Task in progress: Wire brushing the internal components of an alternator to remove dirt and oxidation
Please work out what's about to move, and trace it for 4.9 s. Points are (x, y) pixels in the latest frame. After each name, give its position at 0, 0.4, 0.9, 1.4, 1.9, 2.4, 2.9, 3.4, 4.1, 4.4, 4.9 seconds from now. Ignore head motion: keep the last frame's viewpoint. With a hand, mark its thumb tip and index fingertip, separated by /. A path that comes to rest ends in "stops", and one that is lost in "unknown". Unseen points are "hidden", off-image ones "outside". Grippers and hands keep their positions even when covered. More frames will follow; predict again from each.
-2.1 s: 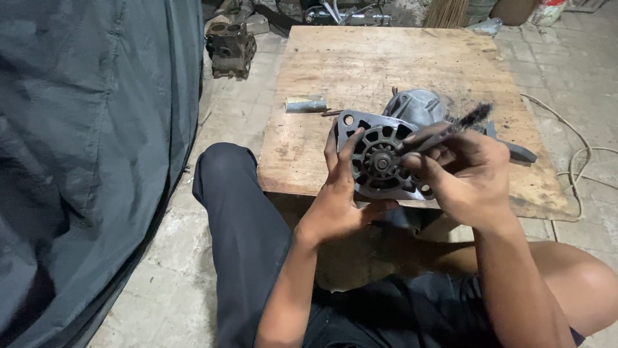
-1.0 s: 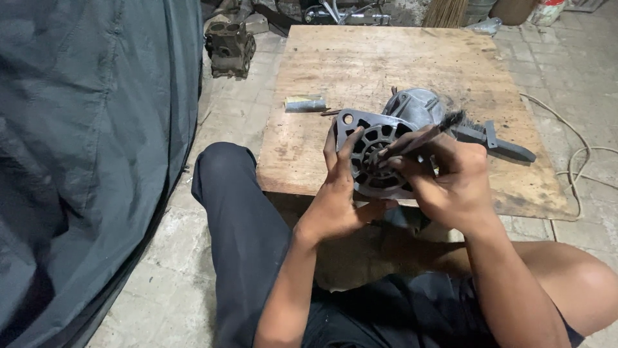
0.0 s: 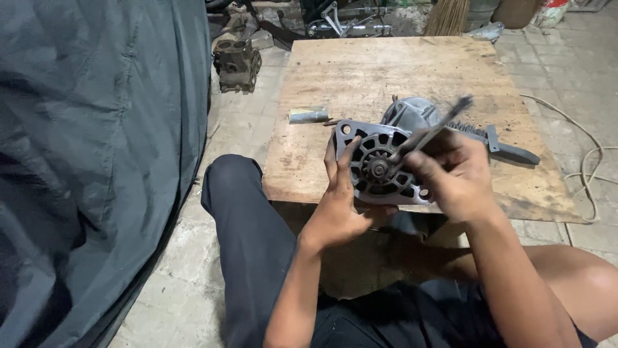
small thin wire brush: (430, 135) (428, 137) (425, 155) (420, 166) (414, 145) (433, 139) (423, 146) (406, 142) (428, 148) (427, 154) (414, 167)
right hand: (406, 156)/(405, 148) (402, 160)/(403, 149) (395, 166)/(399, 157) (386, 169)/(392, 165) (389, 162)/(389, 158) (415, 158)/(415, 155) (392, 159)/(394, 156) (386, 166)/(384, 166) (393, 161)/(396, 158) (397, 166)/(399, 161) (391, 180)/(385, 164)

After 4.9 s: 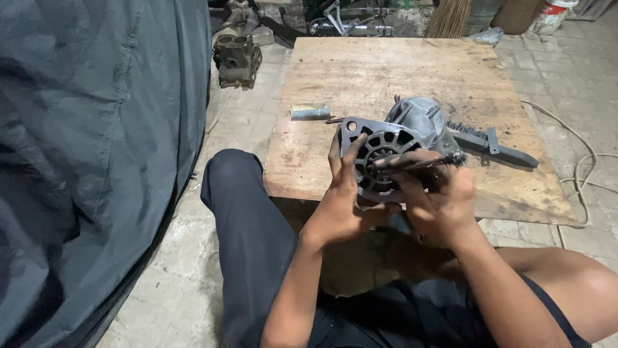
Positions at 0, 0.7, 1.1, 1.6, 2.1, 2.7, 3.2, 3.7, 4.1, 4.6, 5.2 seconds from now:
small thin wire brush: (423, 165) (419, 141) (445, 141) (436, 152) (436, 167) (436, 177) (437, 163) (434, 162) (421, 171) (438, 159) (429, 163)
left hand: (403, 213)/(365, 127) (391, 216)/(366, 130) (386, 212)/(366, 130) (391, 212)/(366, 129) (396, 211)/(366, 131) (398, 213)/(365, 134) (396, 214)/(364, 135) (358, 213)/(363, 133) (357, 205)/(364, 133) (395, 217)/(363, 137) (368, 206)/(360, 135)
right hand: (400, 178)/(393, 161) (395, 163)/(393, 167) (418, 148)/(413, 144) (411, 164)/(414, 153) (396, 173)/(406, 164) (394, 172)/(402, 170) (397, 166)/(400, 164) (400, 168)/(399, 167) (391, 182)/(392, 180) (413, 166)/(414, 160) (399, 166)/(404, 160)

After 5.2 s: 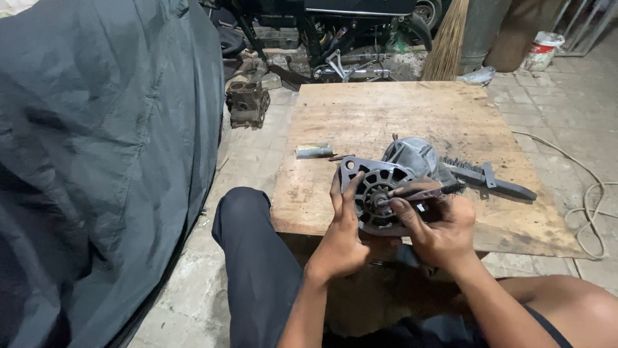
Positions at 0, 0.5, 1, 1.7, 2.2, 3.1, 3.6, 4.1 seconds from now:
small thin wire brush: (423, 195) (403, 177) (416, 185) (433, 188) (420, 198) (443, 175) (458, 156) (416, 169)
left hand: (371, 237)/(359, 171) (399, 246)/(360, 172) (400, 246)/(364, 172) (400, 243)/(361, 171) (400, 241)/(363, 169) (402, 241)/(363, 168) (379, 210)/(360, 177) (368, 217)/(354, 180)
right hand: (396, 199)/(400, 193) (387, 192)/(386, 193) (399, 200)/(400, 210) (408, 195)/(411, 192) (388, 203)/(390, 200) (411, 174)/(407, 171) (444, 176)/(431, 162) (420, 193)/(421, 166)

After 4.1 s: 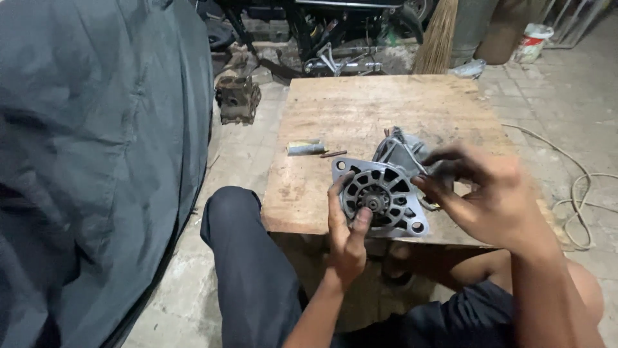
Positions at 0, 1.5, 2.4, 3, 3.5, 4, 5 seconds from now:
small thin wire brush: (417, 164) (445, 154) (435, 153) (406, 176) (426, 145) (433, 149) (424, 151)
left hand: (365, 213)/(353, 174) (400, 236)/(358, 163) stops
right hand: (420, 189)/(423, 161) (429, 169)/(422, 156) (420, 151)/(407, 150) (396, 172)/(380, 169) (408, 156)/(398, 150) (405, 156)/(403, 140) (403, 152)/(399, 148)

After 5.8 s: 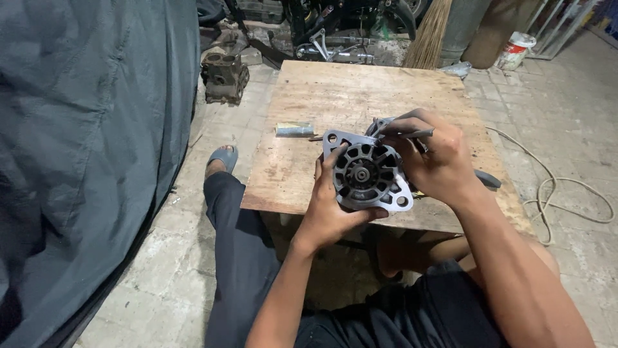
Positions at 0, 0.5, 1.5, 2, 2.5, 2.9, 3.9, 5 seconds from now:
small thin wire brush: (407, 135) (431, 116) (417, 164) (453, 136) (402, 163) (393, 166) (413, 172) (381, 136)
right hand: (389, 132)/(381, 132) (414, 103)/(403, 105) (417, 182)/(394, 170) (431, 135)/(420, 123) (396, 156)/(382, 169) (385, 157)/(374, 170) (385, 166)/(378, 181) (389, 157)/(378, 133)

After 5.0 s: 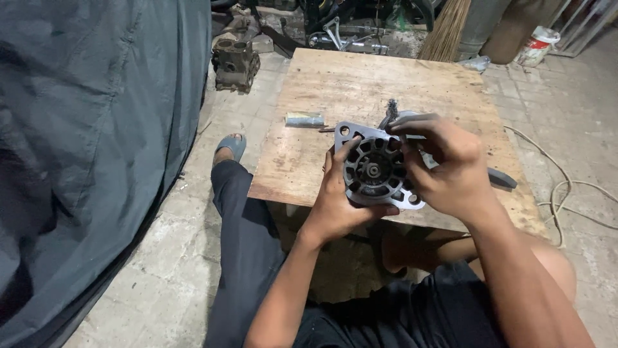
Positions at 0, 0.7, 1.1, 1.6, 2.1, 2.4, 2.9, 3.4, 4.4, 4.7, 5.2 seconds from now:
small thin wire brush: (400, 130) (412, 141) (422, 145) (412, 146) (412, 148) (410, 151) (404, 145) (406, 147) (410, 144) (410, 145) (403, 145)
right hand: (407, 153)/(397, 127) (418, 154)/(414, 113) (424, 149)/(422, 126) (412, 152)/(417, 138) (407, 155)/(418, 143) (397, 162)/(417, 138) (383, 158)/(386, 157) (379, 153)/(390, 156) (386, 154)/(394, 158) (384, 150)/(395, 156) (382, 155)/(390, 158)

